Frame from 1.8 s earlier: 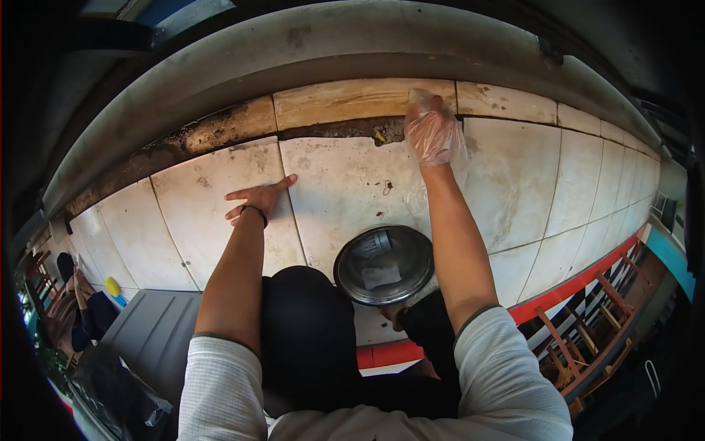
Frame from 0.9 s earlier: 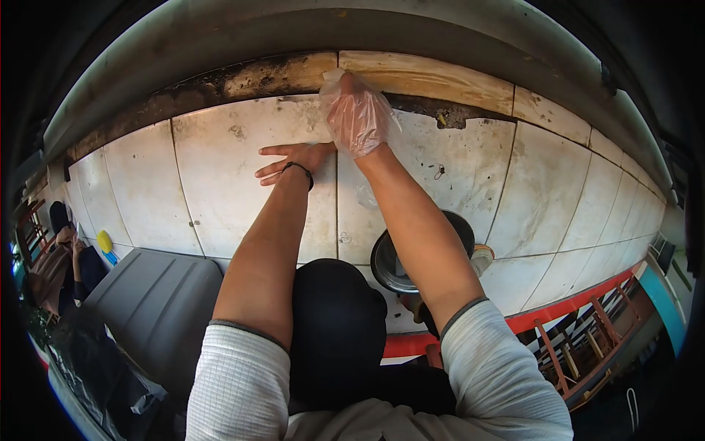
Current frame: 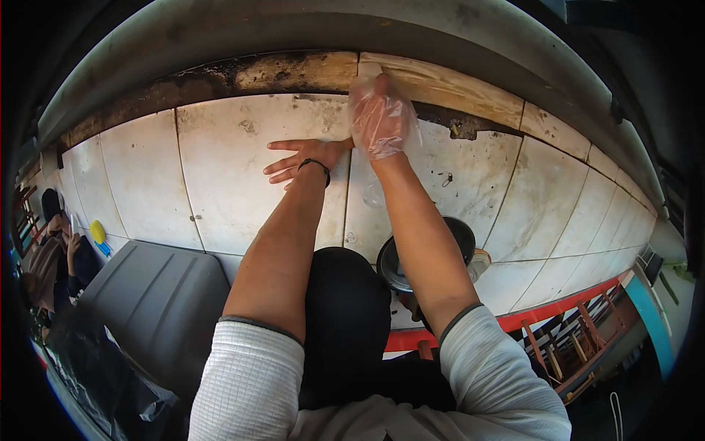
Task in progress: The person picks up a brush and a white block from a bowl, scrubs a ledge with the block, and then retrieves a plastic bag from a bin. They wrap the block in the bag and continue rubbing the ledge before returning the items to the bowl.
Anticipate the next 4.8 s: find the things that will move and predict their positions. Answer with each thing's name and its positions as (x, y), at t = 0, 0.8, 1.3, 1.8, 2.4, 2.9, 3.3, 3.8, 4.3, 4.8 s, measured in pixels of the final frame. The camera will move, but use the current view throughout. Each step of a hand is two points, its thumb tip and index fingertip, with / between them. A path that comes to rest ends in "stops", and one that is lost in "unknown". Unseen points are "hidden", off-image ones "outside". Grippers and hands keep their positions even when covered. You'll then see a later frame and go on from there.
white scrubbing block: (371, 77) (430, 89) (427, 88) (417, 82) (354, 77) (413, 84) (402, 88) (410, 87) (474, 99) (539, 164)
clear plastic bag: (383, 119) (445, 130) (442, 125) (428, 121) (369, 114) (420, 125) (407, 130) (412, 130) (482, 149) (530, 226)
left hand: (346, 133)/(264, 152) (356, 137)/(268, 147) (356, 138)/(267, 149) (357, 142)/(268, 147) (346, 136)/(266, 148) (357, 140)/(274, 141) (358, 141)/(282, 137) (357, 147)/(279, 138) (359, 146)/(274, 139) (348, 117)/(301, 127)
right hand: (367, 100)/(373, 93) (426, 97)/(431, 102) (416, 96)/(422, 100) (413, 92)/(415, 98) (349, 90)/(359, 81) (417, 90)/(422, 98) (392, 103)/(404, 102) (400, 100)/(407, 101) (470, 113)/(481, 110) (543, 182)/(546, 171)

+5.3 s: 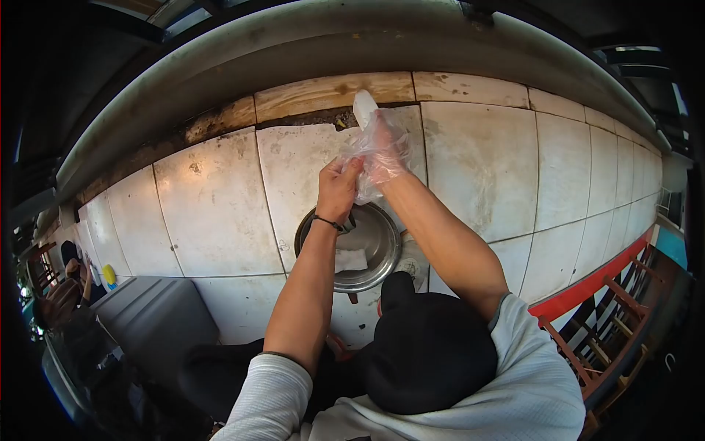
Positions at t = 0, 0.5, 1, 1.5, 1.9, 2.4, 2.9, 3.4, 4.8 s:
white scrubbing block: (367, 112) (353, 157) (341, 135) (330, 108) (313, 170) (332, 149) (339, 144) (331, 145) (321, 150)
clear plastic bag: (374, 154) (357, 171) (353, 165) (346, 144) (345, 188) (353, 169) (346, 173) (348, 168) (349, 186)
left hand: (355, 157)/(361, 162) (330, 145)/(314, 160) (328, 153)/(323, 169) (302, 143)/(346, 133) (276, 138)/(292, 145) (357, 182)/(355, 187) (331, 172)/(325, 160) (347, 178)/(346, 177) (300, 153)/(339, 133)
right hand: (375, 111)/(360, 122) (352, 169)/(356, 169) (359, 130)/(341, 135) (358, 110)/(325, 114) (341, 164)/(321, 169) (346, 156)/(352, 149) (355, 150)/(349, 151) (351, 150)/(344, 151) (358, 148)/(326, 160)

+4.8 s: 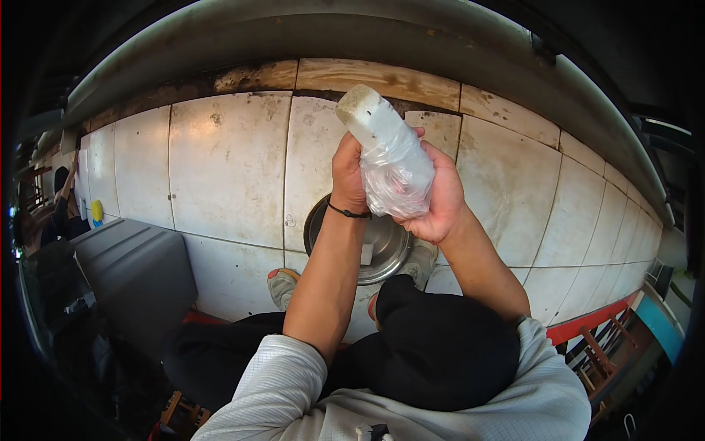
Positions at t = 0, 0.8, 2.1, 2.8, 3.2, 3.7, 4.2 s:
white scrubbing block: (378, 131) (400, 118) (427, 103) (406, 85) (391, 83) (360, 85) (395, 87)
clear plastic bag: (397, 176) (382, 156) (435, 116) (411, 92) (394, 90) (361, 92) (394, 94)
left hand: (355, 128)/(399, 120) (329, 134)/(324, 98) (333, 125)/(296, 116) (250, 113)/(227, 114) stops
right hand: (415, 140)/(381, 143) (383, 143)/(396, 142) (417, 124)/(443, 117) (398, 91)/(421, 86) (386, 92)/(407, 81) (361, 96)/(379, 86) (389, 96)/(406, 88)

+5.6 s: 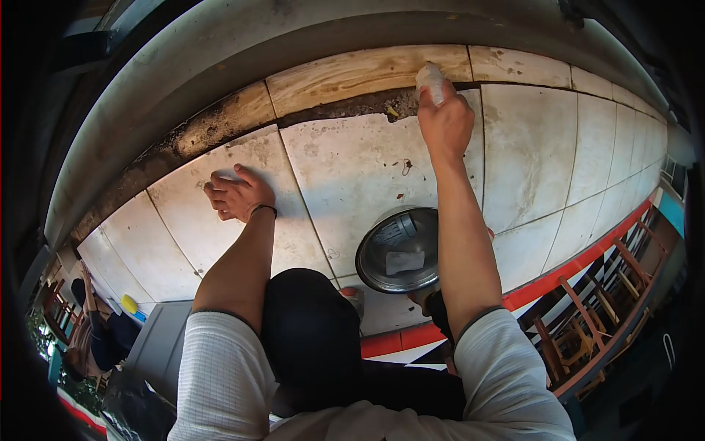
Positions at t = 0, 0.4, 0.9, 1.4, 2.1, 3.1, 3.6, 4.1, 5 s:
white scrubbing block: (432, 83) (364, 80) (328, 83) (326, 89) (343, 83) (322, 92) (280, 110) (313, 100) (292, 98)
clear plastic bag: (434, 90) (367, 89) (331, 91) (329, 97) (356, 79) (334, 90) (291, 107) (325, 97) (302, 95)
left hand: (237, 165)/(211, 175) (239, 164)/(212, 175) (239, 166)/(212, 176) (239, 166)/(214, 176) (238, 168)/(212, 176) (265, 181)/(240, 202) (265, 181)/(244, 193) stops
right hand: (418, 93)/(438, 84) (359, 97)/(377, 79) (322, 96)/(341, 76) (318, 105)/(338, 88) (348, 92)/(352, 66) (318, 97)/(320, 80) (287, 114)/(292, 101) (316, 105)/(320, 90) (290, 104)/(303, 86)

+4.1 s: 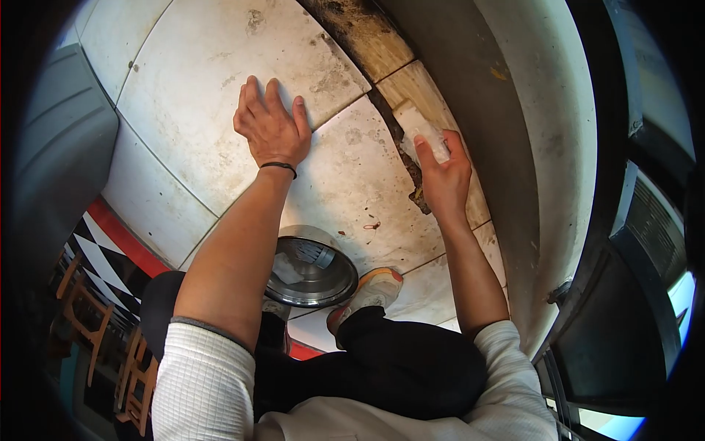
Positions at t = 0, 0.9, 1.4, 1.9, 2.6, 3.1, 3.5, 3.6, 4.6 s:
white scrubbing block: (421, 131) (417, 108) (415, 118) (422, 134) (447, 186) (445, 165) (458, 176) (443, 140) (450, 162)
clear plastic bag: (427, 143) (424, 119) (419, 129) (427, 146) (452, 196) (447, 174) (460, 184) (445, 148) (454, 170)
right hand: (419, 138)/(430, 133) (415, 113)/(430, 113) (412, 120)/(428, 116) (416, 134)/(430, 132) (444, 189)/(456, 185) (441, 169)/(453, 165) (455, 177)/(463, 175) (442, 149)/(454, 148) (451, 166)/(458, 160)

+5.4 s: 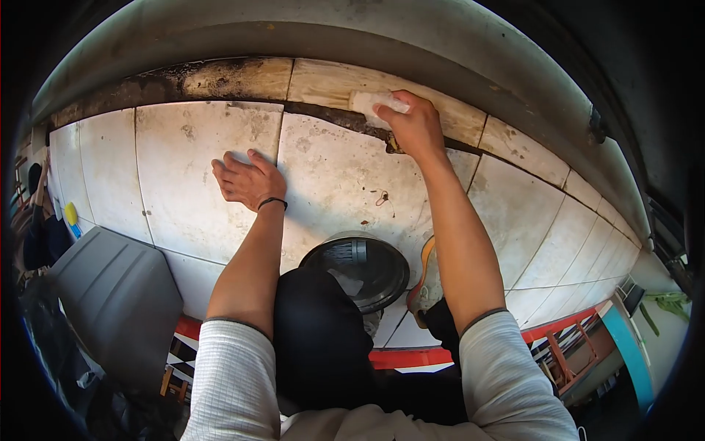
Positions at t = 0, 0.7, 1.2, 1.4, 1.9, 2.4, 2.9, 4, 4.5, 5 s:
white scrubbing block: (378, 105) (373, 105) (347, 97) (416, 112) (367, 104) (341, 95) (393, 104) (475, 135) (429, 121) (406, 113)
clear plastic bag: (388, 108) (383, 108) (356, 97) (427, 115) (377, 105) (352, 93) (404, 106) (484, 140) (439, 124) (416, 115)
right hand: (378, 108)/(392, 98) (374, 108)/(385, 94) (355, 102)/(365, 87) (417, 114)/(427, 103) (376, 111)/(388, 93) (357, 100)/(362, 79) (406, 110)/(414, 94) (477, 135)/(481, 128) (432, 127)/(441, 114) (414, 121)/(427, 108)

